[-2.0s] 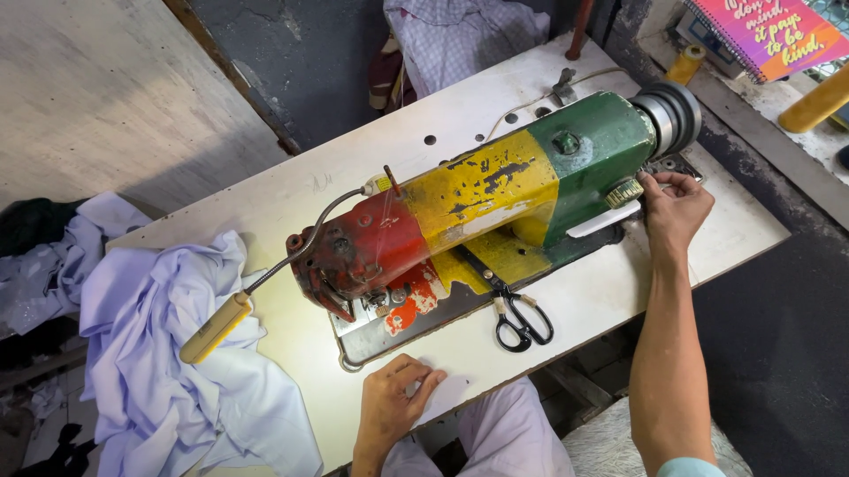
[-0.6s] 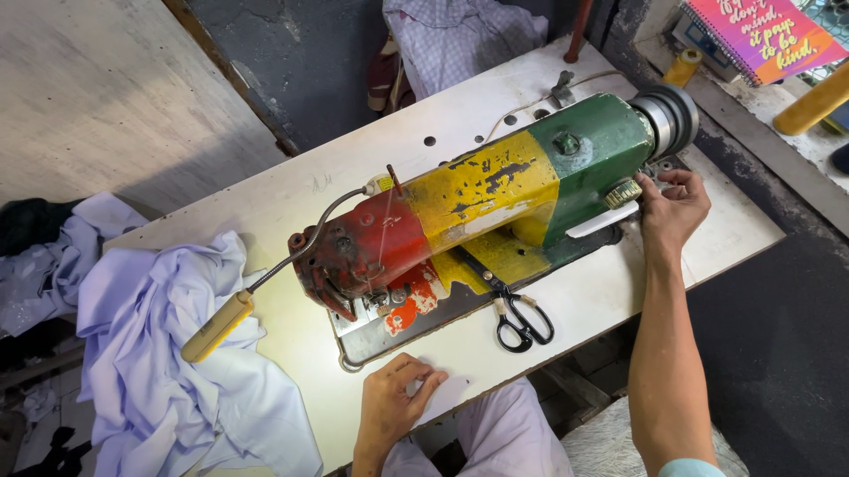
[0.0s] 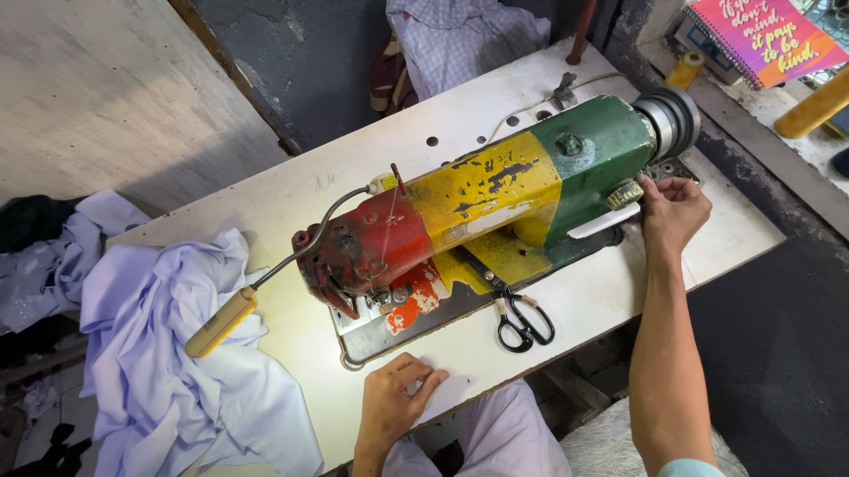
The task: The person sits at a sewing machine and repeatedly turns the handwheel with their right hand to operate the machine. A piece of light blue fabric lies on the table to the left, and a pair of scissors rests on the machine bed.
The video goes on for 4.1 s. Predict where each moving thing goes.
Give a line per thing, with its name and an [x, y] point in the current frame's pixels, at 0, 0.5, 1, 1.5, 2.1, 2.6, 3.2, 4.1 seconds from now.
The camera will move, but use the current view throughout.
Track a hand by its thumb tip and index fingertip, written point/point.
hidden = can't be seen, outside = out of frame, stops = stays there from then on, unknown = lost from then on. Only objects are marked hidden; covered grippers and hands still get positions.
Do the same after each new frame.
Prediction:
left hand: [446, 375]/[434, 378] [439, 367]/[442, 366] [453, 373]/[471, 356] [546, 355]/[511, 367] [534, 342]/[520, 339] [549, 392]/[525, 373] [485, 366]/[474, 385] [479, 369]/[475, 378]

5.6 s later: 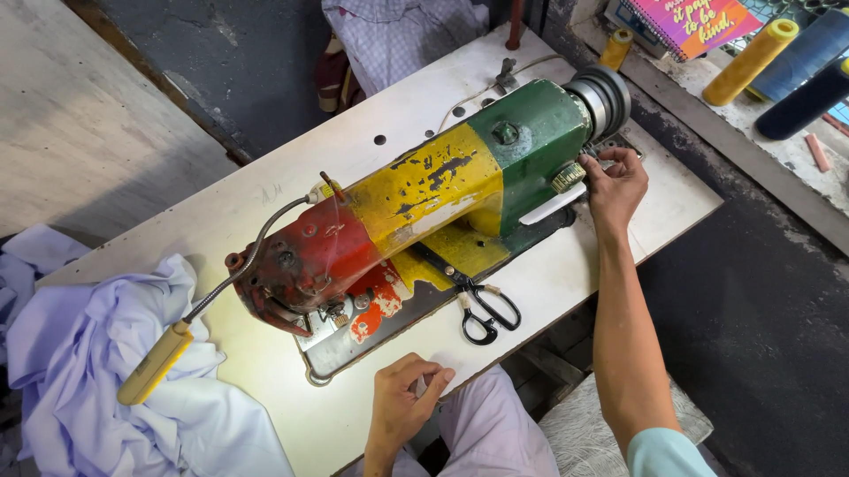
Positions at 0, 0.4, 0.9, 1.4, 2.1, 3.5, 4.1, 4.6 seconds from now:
left hand: [450, 372]/[445, 376] [450, 371]/[445, 378] [451, 371]/[446, 379] [452, 371]/[448, 382] [452, 373]/[448, 379] [452, 374]/[446, 382] [451, 372]/[445, 382] [449, 375]/[441, 394]

